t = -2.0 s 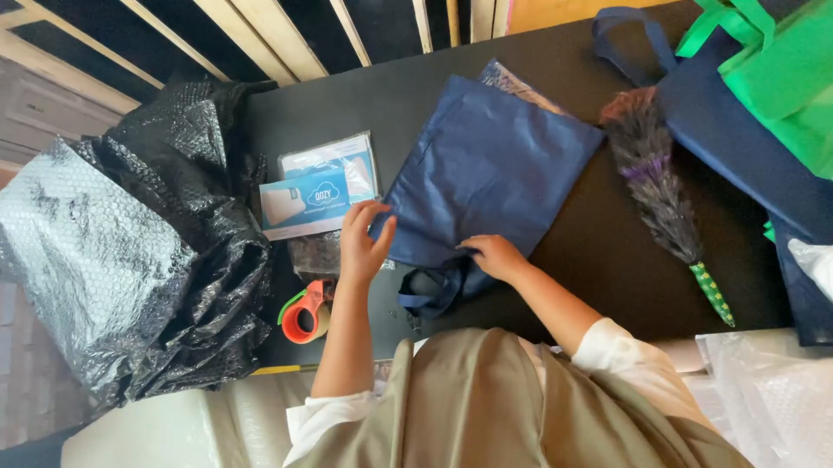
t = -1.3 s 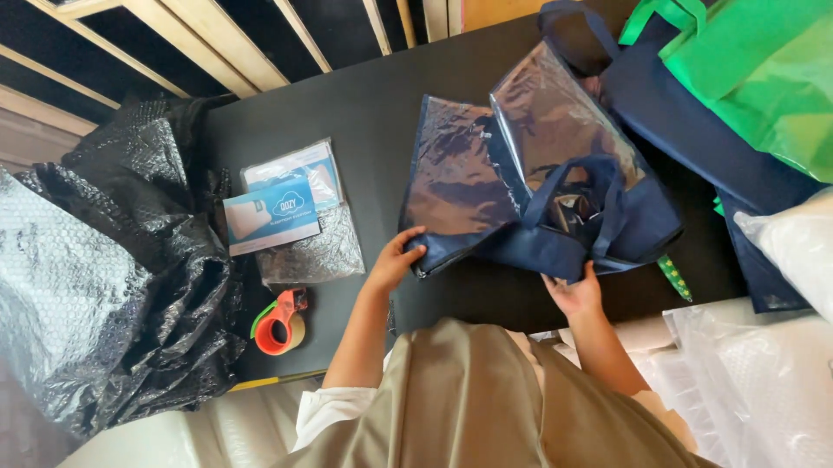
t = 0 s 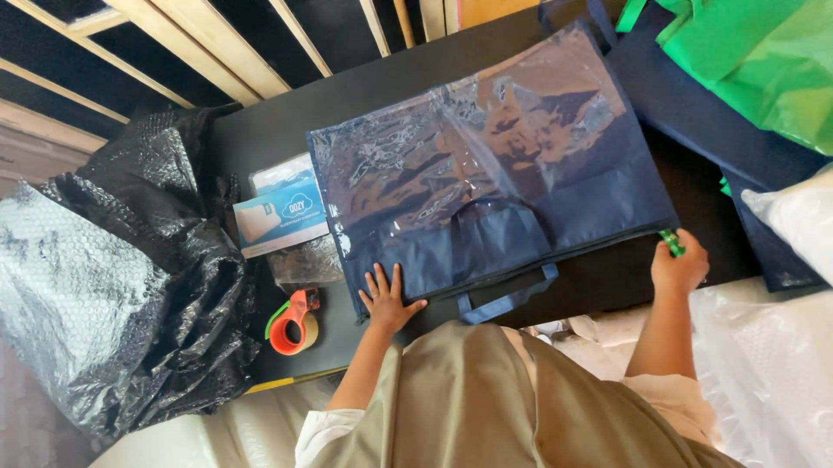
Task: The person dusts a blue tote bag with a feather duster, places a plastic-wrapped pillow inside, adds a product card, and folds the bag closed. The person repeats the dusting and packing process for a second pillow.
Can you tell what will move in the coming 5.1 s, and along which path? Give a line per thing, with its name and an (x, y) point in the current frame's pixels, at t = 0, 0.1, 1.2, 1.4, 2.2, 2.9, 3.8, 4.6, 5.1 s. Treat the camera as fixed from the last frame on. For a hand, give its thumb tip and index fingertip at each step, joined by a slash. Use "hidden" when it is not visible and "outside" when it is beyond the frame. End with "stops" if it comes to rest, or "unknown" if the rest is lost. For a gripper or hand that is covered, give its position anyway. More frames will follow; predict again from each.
feather duster with green handle: (672, 242) (674, 243) (595, 148) (631, 129) (448, 185) (435, 245) (463, 149) (523, 194) (542, 212)
left hand: (426, 300)/(396, 265) (428, 301)/(397, 264) (422, 292)/(399, 266) (422, 291)/(398, 266) (425, 290)/(391, 265) (433, 299)/(396, 274) (503, 292)/(500, 280) (474, 290)/(455, 257) (473, 290)/(454, 257)
right hand: (666, 243)/(680, 228) (661, 253)/(687, 234) (633, 234)/(646, 225) (689, 201)/(691, 187) (530, 219)/(519, 202) (518, 209)/(508, 205) (551, 177)/(544, 167) (597, 204)/(591, 196) (609, 216)/(600, 209)

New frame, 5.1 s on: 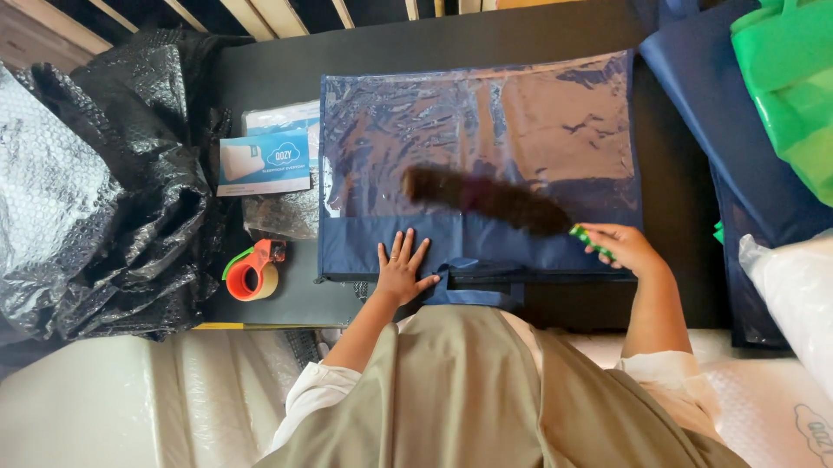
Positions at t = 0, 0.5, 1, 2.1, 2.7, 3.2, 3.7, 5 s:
blue tote bag with clear window: (479, 172) (480, 173) (477, 176) (477, 175) (531, 229) (525, 179) (499, 181) (502, 158)
feather duster with green handle: (495, 202) (546, 229) (546, 251) (702, 198) stops
left hand: (438, 278)/(428, 241) (439, 276)/(428, 238) (438, 277)/(428, 239) (356, 258)/(322, 240) (236, 243)/(249, 217) (189, 152)/(200, 142) (344, 192)/(311, 172) (399, 254)/(376, 225)
right hand: (590, 234)/(584, 225) (630, 282)/(622, 270) (617, 288)/(610, 279) (632, 264)/(652, 256) (777, 223)/(762, 198) unknown

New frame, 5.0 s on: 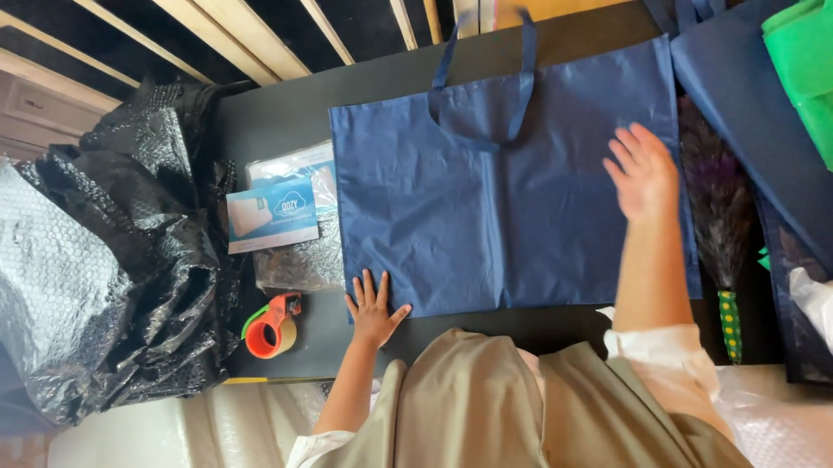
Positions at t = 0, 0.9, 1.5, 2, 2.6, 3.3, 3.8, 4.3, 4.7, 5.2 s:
blue tote bag with clear window: (510, 192) (504, 196) (497, 197) (499, 199) (493, 202) (497, 204) (491, 200) stops
feather duster with green handle: (718, 208) (429, 284) (414, 290) (412, 290) (475, 250) (578, 176) (581, 174) (588, 225) (542, 304) (539, 265)
left hand: (410, 302)/(385, 272) (413, 303)/(361, 283) (410, 304)/(364, 290) (410, 303)/(364, 289) (420, 305)/(374, 277) (428, 311)/(375, 279) stops
right hand: (650, 140)/(639, 124) (529, 276)/(521, 258) (508, 259)/(501, 248) (510, 256)/(501, 243) (582, 258)/(576, 245) (609, 235)/(612, 221) (628, 241)/(633, 229) (662, 280)/(659, 270) (645, 306)/(636, 293) (633, 297)/(628, 282)

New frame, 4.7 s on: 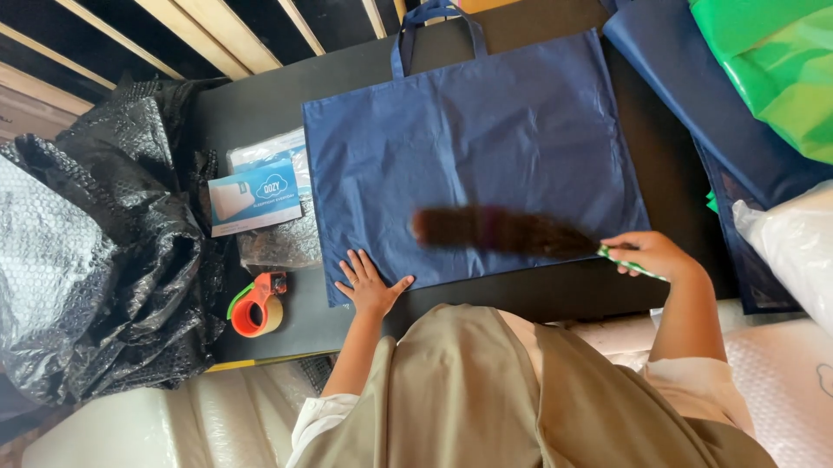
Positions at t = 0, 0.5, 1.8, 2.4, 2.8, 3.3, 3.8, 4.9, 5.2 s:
blue tote bag with clear window: (469, 166) (467, 166) (471, 179) (476, 84) (479, 165) (485, 186) (484, 171) (493, 168) (493, 168)
feather duster with green handle: (514, 234) (506, 201) (683, 172) (683, 172) (683, 172) (683, 172) (683, 172) (683, 172) hidden
left hand: (413, 277)/(358, 253) (413, 277)/(359, 253) (336, 198)/(315, 198) (271, 166)/(265, 149) (289, 196)/(302, 194) (345, 236)/(334, 224) (326, 233)/(331, 225) (367, 363)/(359, 355) outside
right hand: (612, 249)/(604, 241) (601, 244)/(596, 233) (596, 159)/(632, 145) (682, 75)/(694, 59) (677, 122)/(646, 117) (628, 210)/(649, 179) (561, 210)/(570, 181) (492, 276)/(484, 275) (387, 319)/(380, 313)

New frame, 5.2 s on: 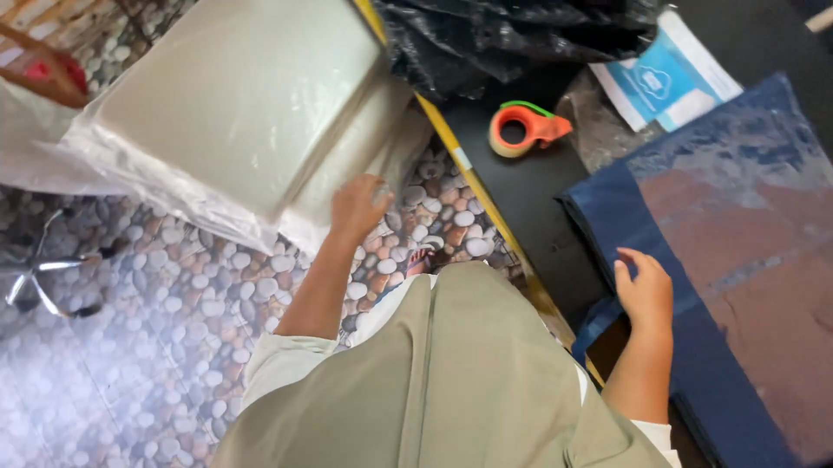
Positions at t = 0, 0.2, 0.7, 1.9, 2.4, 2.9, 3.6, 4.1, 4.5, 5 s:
feather duster with green handle: hidden hidden hidden hidden hidden outside (667, 260) (714, 199) outside outside
plastic-wrapped white pillow: (234, 104) (234, 104) (234, 123) (643, 168) outside (747, 264) (779, 275) (776, 283) (784, 284) (786, 284)
left hand: (390, 197)/(383, 183) (231, 186)/(194, 197) (228, 224)/(241, 220) (377, 131)/(366, 130) (707, 192)/(704, 120) (660, 191)/(632, 143) (630, 203)/(638, 175) (663, 194)/(636, 158) (668, 171)/(661, 142) (712, 196)/(709, 148)
right hand: (619, 265)/(617, 254) (466, 223)/(461, 209) (256, 231)/(231, 167) unknown

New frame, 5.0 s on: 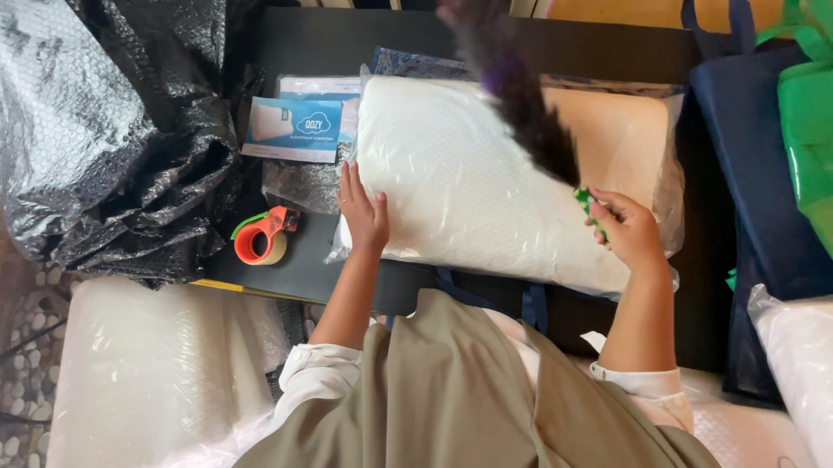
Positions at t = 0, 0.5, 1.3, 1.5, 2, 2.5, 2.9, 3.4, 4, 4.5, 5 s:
feather duster with green handle: (527, 104) (587, 113) (524, 195) (656, 120) (660, 153) (608, 193) (580, 184) (691, 158) (729, 168) (729, 168) hidden
plastic-wrapped white pillow: (510, 182) (502, 181) (502, 178) (504, 179) (501, 176) (501, 173) (500, 171) (503, 173) (504, 174) (526, 203) (538, 164)
left hand: (382, 192)/(355, 162) (403, 194)/(378, 168) (401, 195)/(378, 169) (402, 196)/(379, 169) (400, 195)/(379, 168) (401, 194)/(380, 168) (400, 195)/(379, 169) (400, 194)/(380, 169) (349, 203)/(327, 196) (314, 201)/(314, 198) (363, 176)/(346, 170)
right hand: (595, 203)/(593, 190) (642, 231)/(639, 216) (633, 253)/(624, 240) (678, 225)/(680, 210) (707, 276)/(705, 264) (685, 287)/(676, 273) (669, 289)/(658, 270) (698, 268)/(697, 255) (684, 275)/(703, 265) (742, 262)/(714, 249) (672, 218)/(690, 196)

